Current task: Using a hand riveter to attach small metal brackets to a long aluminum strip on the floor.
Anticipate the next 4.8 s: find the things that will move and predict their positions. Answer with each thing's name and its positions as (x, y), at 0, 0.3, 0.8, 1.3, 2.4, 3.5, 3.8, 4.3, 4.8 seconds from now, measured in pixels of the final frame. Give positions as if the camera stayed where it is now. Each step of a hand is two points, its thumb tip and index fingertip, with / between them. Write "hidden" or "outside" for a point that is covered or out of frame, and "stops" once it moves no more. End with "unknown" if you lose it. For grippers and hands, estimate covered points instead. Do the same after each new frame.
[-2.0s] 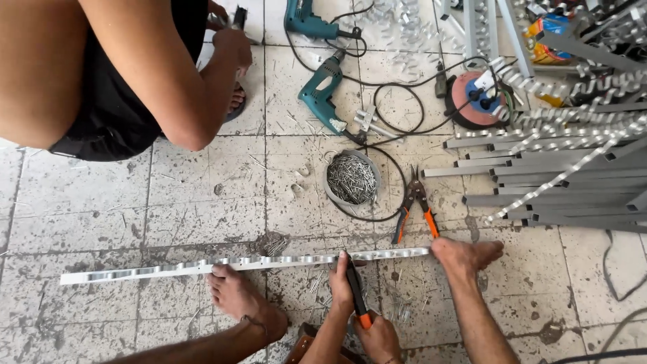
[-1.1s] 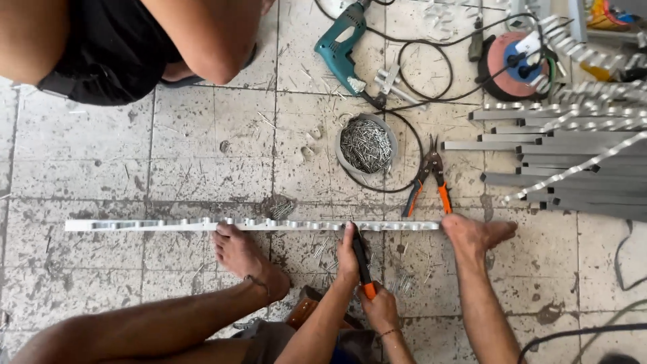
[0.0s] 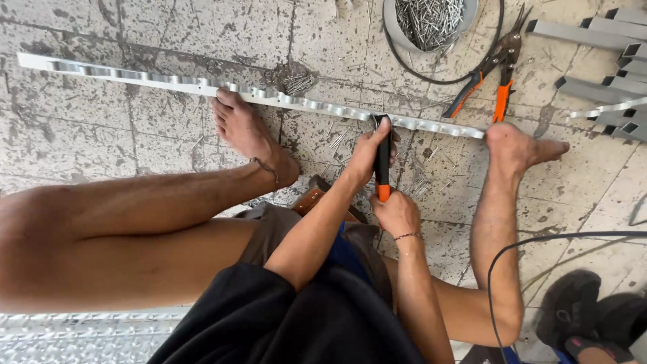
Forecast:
hand riveter with orange grips: (383, 165) (391, 172) (388, 157) (403, 151) (414, 247) (444, 186) (450, 197) (445, 199) (440, 201)
small silver blind rivet: hidden hidden hidden hidden hidden (456, 130) (460, 153) (456, 160) (445, 160)
left hand: (387, 119)/(396, 141) (397, 116)/(394, 141) (409, 175)/(385, 181) (424, 174)/(398, 174) (426, 13)/(438, 8) (441, 135)/(455, 130) (447, 155)/(452, 155) (439, 159)/(449, 157) (442, 164)/(450, 150)
right hand: (374, 197)/(384, 206) (382, 206)/(394, 205) (382, 189)/(383, 188) (387, 185)/(387, 183) (441, 248)/(413, 203) (478, 179)/(421, 177) (474, 187)/(425, 192) (470, 189)/(421, 194) (438, 197)/(414, 195)

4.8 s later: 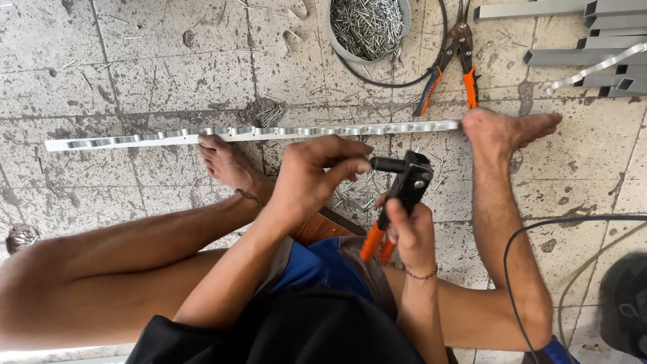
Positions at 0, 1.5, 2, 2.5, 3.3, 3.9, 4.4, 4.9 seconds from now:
hand riveter with orange grips: (399, 205) (371, 194) (374, 187) (372, 181) (373, 175) (382, 173) (384, 176) (377, 177)
small silver blind rivet: (368, 162) (355, 137) hidden hidden hidden hidden hidden hidden
left hand: (366, 165)/(370, 152) (312, 136)/(324, 131) (342, 132)/(345, 127) (352, 135)/(355, 133) (348, 135)/(351, 133) (380, 123)/(389, 143) (376, 125)/(384, 148) (370, 120)/(378, 139)
right hand: (394, 201)/(377, 204) (361, 186)/(363, 186) (362, 181)/(369, 180) (361, 171)/(369, 174) (362, 170)/(378, 167) (372, 193)/(377, 202) (371, 202)/(381, 223) (364, 199)/(383, 218)

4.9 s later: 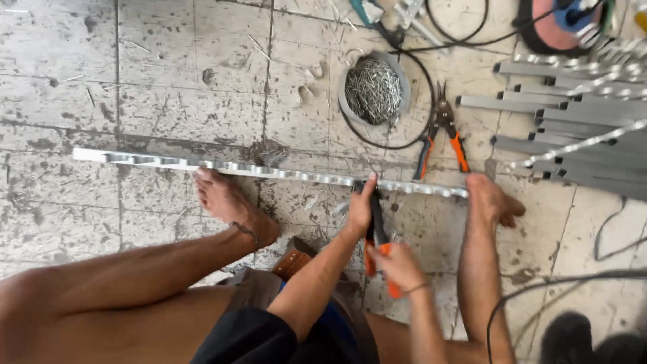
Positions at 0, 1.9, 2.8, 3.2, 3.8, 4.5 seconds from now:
hand riveter with orange grips: (377, 231) (386, 209) (382, 224) (383, 221) (382, 219) (381, 228)
left hand: (377, 179)/(378, 194) (374, 188)/(377, 190) (385, 186)/(386, 192) (391, 187)/(395, 190) (386, 182)/(390, 186) (389, 186)/(391, 193)
right hand: (365, 250)/(380, 270) (486, 176)/(476, 176) (483, 197)/(478, 192) (488, 188)/(478, 184) (466, 163)/(461, 155) (456, 188)/(524, 143)

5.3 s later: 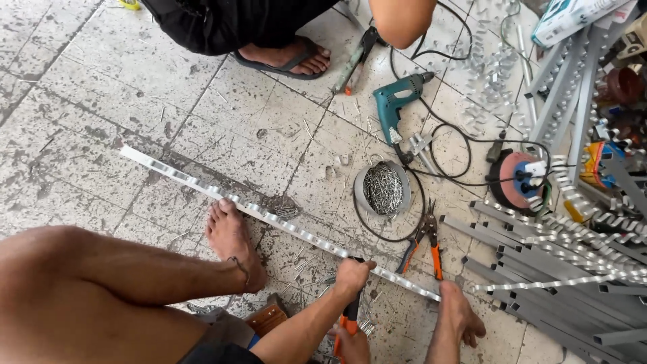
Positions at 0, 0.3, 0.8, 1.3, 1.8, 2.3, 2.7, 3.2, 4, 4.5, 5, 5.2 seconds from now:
hand riveter with orange grips: (350, 306) (351, 300) (352, 306) (350, 309) (362, 287) (370, 305) (385, 343) (380, 358) (382, 322) (378, 324) (362, 315) (362, 315)
left hand: (372, 266)/(368, 276) (375, 263)/(370, 276) (374, 261)/(366, 282) (375, 262)/(365, 280) (374, 304)/(355, 308) (383, 274)/(373, 285) (378, 212)/(378, 212) (377, 191)/(374, 192) (392, 253)/(388, 254) (385, 250)/(381, 254) (380, 258)/(372, 252) (364, 256)/(361, 255)
right hand: (473, 332)/(472, 336) (482, 301)/(480, 312) (366, 319)/(378, 330) (473, 307)/(470, 323) (351, 335)/(347, 344) (350, 332)/(347, 342) (372, 353)/(378, 334) outside/(370, 337) (379, 322)/(359, 318) (372, 327)/(354, 319) (338, 327)/(337, 334) (344, 327)/(350, 322)

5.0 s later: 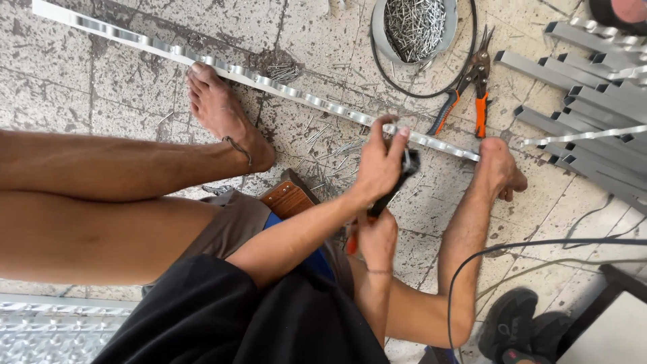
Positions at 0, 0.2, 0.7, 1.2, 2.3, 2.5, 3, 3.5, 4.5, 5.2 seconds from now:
hand riveter with orange grips: (384, 197) (386, 195) (363, 169) (369, 162) (364, 156) (371, 163) (379, 155) (367, 142) stops
left hand: (407, 128)/(397, 119) (385, 126)/(383, 124) (381, 140)/(375, 145) (382, 120)/(378, 133) (376, 104)/(372, 130) (384, 104)/(375, 125) (387, 94)/(400, 125) (384, 97)/(393, 126) (276, 90)/(261, 84) (378, 110)/(379, 135)
right hand: (358, 210)/(358, 216) (365, 209)/(371, 203) (351, 172)/(349, 174) (357, 163)/(359, 168) (343, 183)/(342, 197) (363, 189)/(377, 205) (554, 103)/(535, 89) (476, 161)/(479, 158) (550, 211)/(543, 207) unknown

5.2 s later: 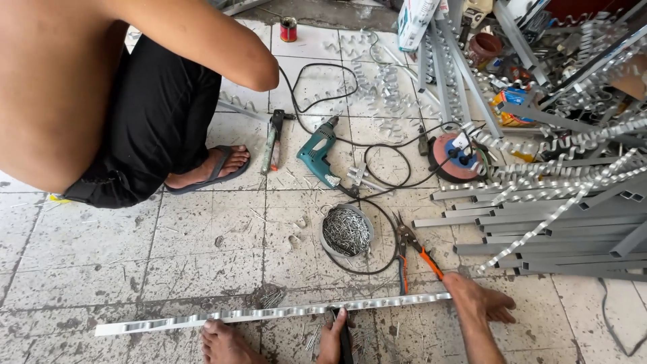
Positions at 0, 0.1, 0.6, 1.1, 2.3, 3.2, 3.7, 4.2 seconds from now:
hand riveter with orange grips: (345, 342) (347, 343) (352, 343) (357, 340) (356, 347) (361, 343) (354, 340) (346, 360)
left hand: (340, 311)/(353, 330) (335, 307)/(351, 323) (336, 298)/(357, 316) (340, 299)/(354, 317) (343, 301)/(357, 323) (344, 295)/(360, 309) (374, 363)/outside (329, 309)/(347, 331)

